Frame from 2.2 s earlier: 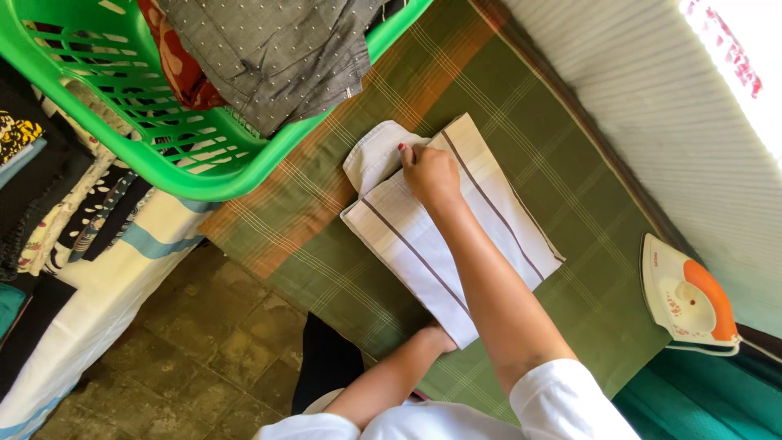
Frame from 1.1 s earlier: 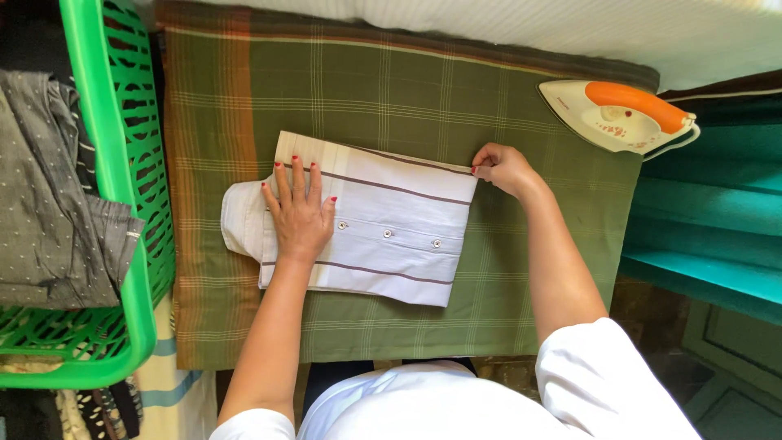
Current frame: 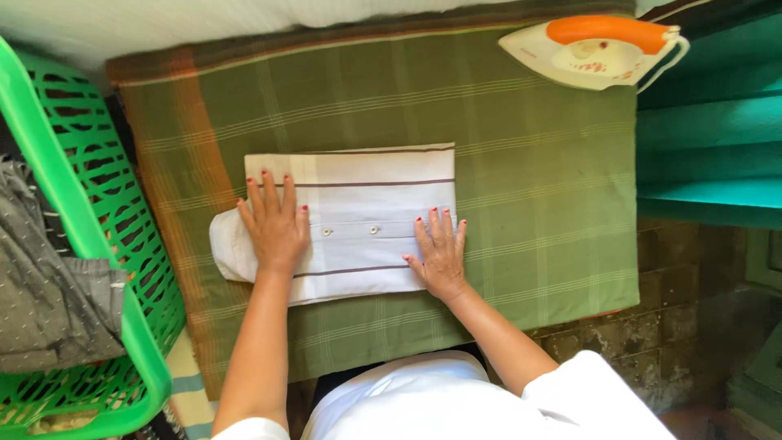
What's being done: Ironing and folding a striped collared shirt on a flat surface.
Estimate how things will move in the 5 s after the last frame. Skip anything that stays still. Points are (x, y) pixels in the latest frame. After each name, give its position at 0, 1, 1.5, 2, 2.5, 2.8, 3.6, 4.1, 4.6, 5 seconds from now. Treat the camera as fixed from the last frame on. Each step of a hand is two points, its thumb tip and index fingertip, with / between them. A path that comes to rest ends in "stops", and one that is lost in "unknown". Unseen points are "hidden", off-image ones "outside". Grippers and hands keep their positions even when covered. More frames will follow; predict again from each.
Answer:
white striped collared shirt: (346, 225) (346, 225) (346, 225) (346, 225) (346, 225) (346, 225) (346, 225) (346, 225) (349, 233) (349, 206)
white and orange electric iron: (589, 51) (423, 176) (272, 172) (425, 162) (412, 285) (435, 316) (399, 356) (591, 317) (578, 375) (578, 375)
left hand: (304, 209)/(290, 178) (278, 202)/(257, 176) (281, 224)/(252, 206) (291, 224)/(265, 202) (283, 296)/(250, 291) (278, 303)/(249, 304) (295, 276)/(289, 258) (329, 263)/(310, 237) (331, 257)/(333, 250) (340, 256)/(345, 246)
right hand: (402, 255)/(415, 220) (427, 178)/(423, 178) (289, 172)/(269, 161) (439, 159)/(430, 143) (423, 266)/(423, 262) (448, 287)/(450, 283) (409, 295)/(397, 290) (555, 271)/(567, 253) (439, 228)/(440, 207) (423, 234)/(410, 216)

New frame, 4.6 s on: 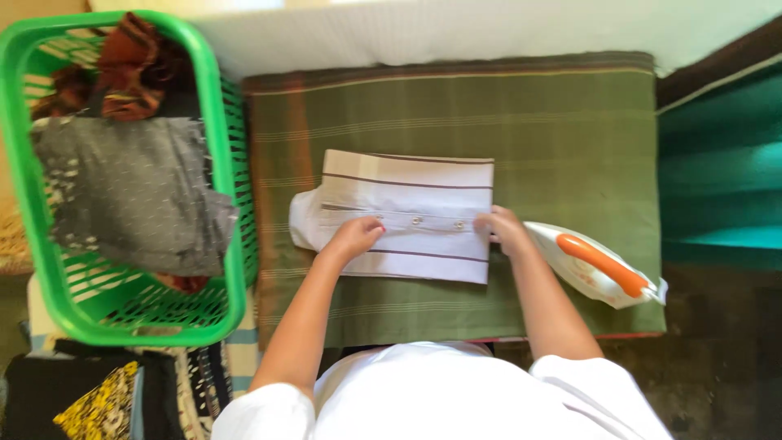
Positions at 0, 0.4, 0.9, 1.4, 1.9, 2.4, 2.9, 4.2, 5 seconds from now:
white striped collared shirt: (398, 216) (404, 182) (418, 202) (396, 209) stops
white and orange electric iron: (591, 265) (591, 265) (591, 265) (583, 266) (479, 222) (427, 168) (395, 262) (369, 285) (386, 313)
left hand: (381, 230)/(383, 228) (389, 230)/(394, 226) (372, 178)/(370, 162) (293, 136)/(294, 114) (383, 140)/(366, 136) (347, 160)/(340, 147) (324, 199)/(315, 190) (317, 301)/(291, 283) (316, 298)/(302, 273)
right hand: (477, 224)/(481, 210) (461, 194)/(452, 179) (463, 283)/(454, 290) (583, 283)/(592, 255) (492, 242)/(501, 225) (440, 178)/(451, 169) (413, 285)/(424, 271) (376, 294)/(393, 283) (393, 330)/(406, 316)

